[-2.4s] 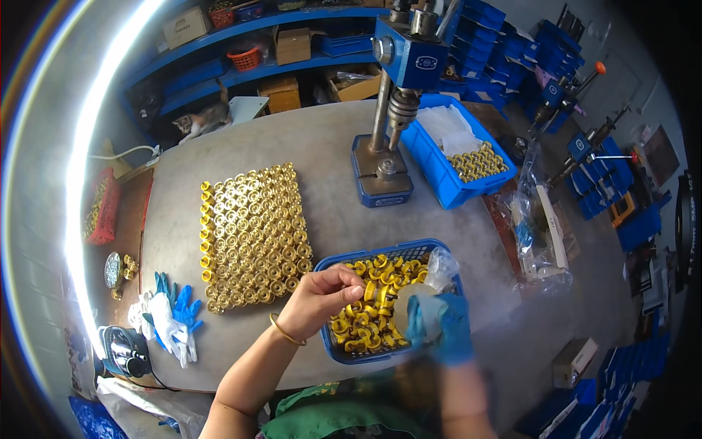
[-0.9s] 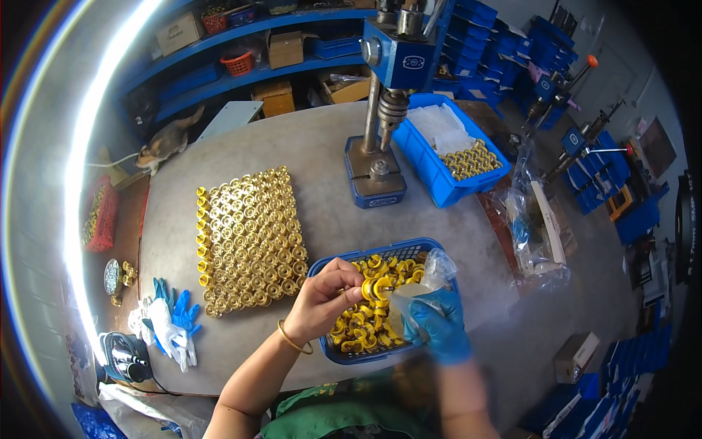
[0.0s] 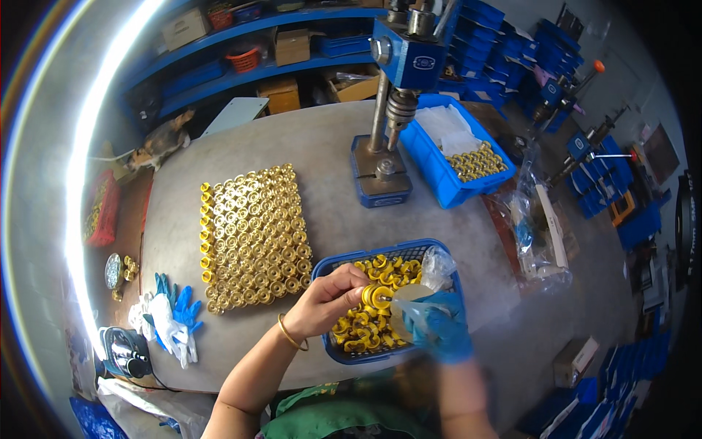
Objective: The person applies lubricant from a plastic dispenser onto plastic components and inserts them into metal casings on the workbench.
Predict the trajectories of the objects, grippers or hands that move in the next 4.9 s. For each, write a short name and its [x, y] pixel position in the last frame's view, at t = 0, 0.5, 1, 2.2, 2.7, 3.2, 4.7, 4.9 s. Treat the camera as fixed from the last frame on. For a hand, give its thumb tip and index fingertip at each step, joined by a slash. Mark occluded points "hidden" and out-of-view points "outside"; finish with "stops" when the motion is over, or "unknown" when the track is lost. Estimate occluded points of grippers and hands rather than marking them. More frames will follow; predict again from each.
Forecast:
yellow plastic spool component: [375, 296] [204, 291] stops
yellow plastic spool component: hidden hidden hidden [358, 310] [366, 287] [370, 292] [388, 295] [402, 294]
left hand: [362, 294]/[367, 298] [200, 289]/[198, 289] [206, 291]/[202, 287] [357, 321]/[354, 315] [351, 290]/[353, 292] [356, 295]/[358, 289] [384, 308]/[373, 292] [387, 312]/[378, 295]
right hand: [423, 311]/[415, 314] [458, 303]/[444, 317] [438, 321]/[433, 300] [411, 310]/[393, 315] [407, 318]/[398, 322] [403, 322]/[393, 308] [385, 318]/[384, 290] [402, 309]/[401, 281]

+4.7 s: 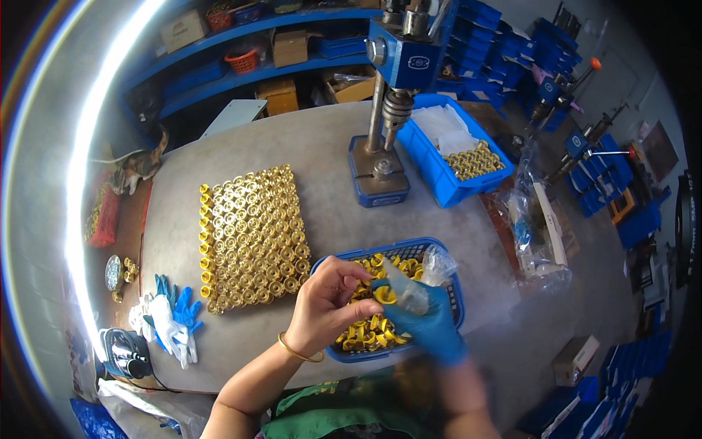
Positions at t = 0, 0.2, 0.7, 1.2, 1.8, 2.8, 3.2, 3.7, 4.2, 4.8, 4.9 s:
clear plastic lubricant piping bag: [415, 292] [425, 293] [420, 290] [414, 294] [415, 293] [413, 302] [416, 304] [433, 298] [429, 301] [427, 292] [427, 291]
yellow plastic spool component: [384, 294] [398, 292] [372, 276] [373, 285] [372, 286] [200, 308] [208, 306] stops
yellow plastic spool component: hidden hidden hidden hidden hidden hidden hidden hidden [372, 300] [377, 286] [378, 287]
left hand: [380, 307]/[369, 291] [384, 310]/[374, 294] [361, 287]/[358, 282] [359, 289]/[361, 288] [358, 284]/[364, 292] [199, 307]/[195, 307] [203, 305]/[200, 304] [205, 308]/[201, 303] [365, 301]/[367, 298] [364, 291]/[367, 285] [367, 292]/[369, 287]
right hand: [382, 317]/[380, 289] [398, 307]/[397, 280] [410, 299]/[400, 289] [406, 311]/[402, 311] [411, 308]/[409, 326] [456, 295]/[436, 307] [460, 300]/[435, 304] [501, 283]/[466, 305] [462, 291]/[438, 314] [410, 318]/[407, 324] [411, 318]/[408, 326]

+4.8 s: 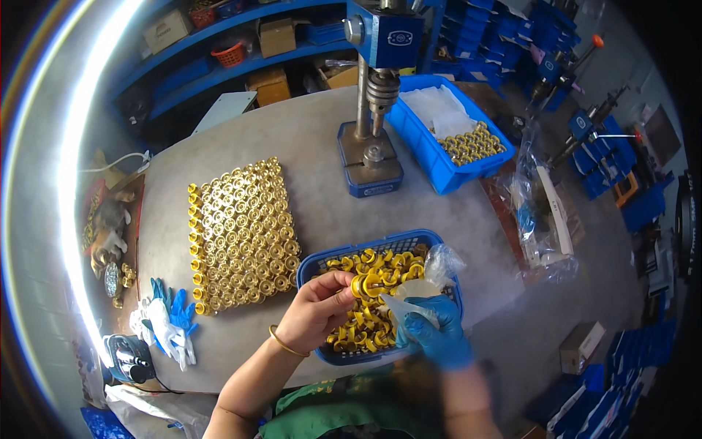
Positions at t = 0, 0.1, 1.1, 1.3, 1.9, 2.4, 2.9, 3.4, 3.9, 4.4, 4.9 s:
yellow plastic spool component: [366, 285] [366, 287] [367, 293] [370, 299] [397, 298] [361, 279] [369, 291] [367, 292] [324, 262] [188, 182] [192, 183]
left hand: [353, 291]/[355, 285] [355, 293]/[358, 286] [354, 290]/[367, 293] [359, 292]/[363, 292] [382, 311]/[374, 295] [361, 286]/[356, 281] [361, 291]/[364, 289] [357, 285]/[365, 293] [324, 262]/[324, 259] [198, 181]/[196, 181] [200, 183]/[199, 182]
right hand: [401, 321]/[399, 327] [402, 321]/[400, 329] [408, 316]/[392, 314] [418, 319]/[406, 310] [402, 308]/[401, 277] [415, 305]/[405, 295] [410, 311]/[405, 313] [410, 310]/[406, 309] [433, 306]/[413, 299] [448, 293]/[429, 312] [445, 295]/[428, 318]

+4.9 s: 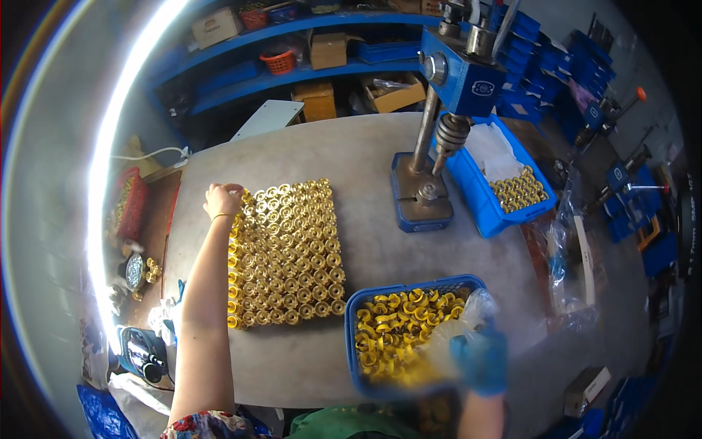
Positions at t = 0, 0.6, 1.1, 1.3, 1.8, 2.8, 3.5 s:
clear plastic lubricant piping bag: [457, 336] [457, 337] [460, 342] [463, 341] [460, 334] [460, 335] [474, 333]
yellow plastic spool component: [238, 194] [242, 200] [248, 208] stops
yellow plastic spool component: hidden hidden [426, 304] [425, 301] [423, 321] [424, 324] [451, 327]
left hand: [242, 192]/[241, 191] [253, 189]/[248, 182] [407, 315]/[420, 310] [405, 310]/[413, 307] [410, 321]/[412, 318] [413, 318]/[417, 325] [434, 345]/[431, 320]
right hand: [487, 342]/[466, 361] [473, 348]/[467, 360] [488, 345]/[469, 368] [478, 347]/[460, 357] [451, 352]/[438, 354] [448, 355]/[445, 349] [450, 342]/[454, 315]

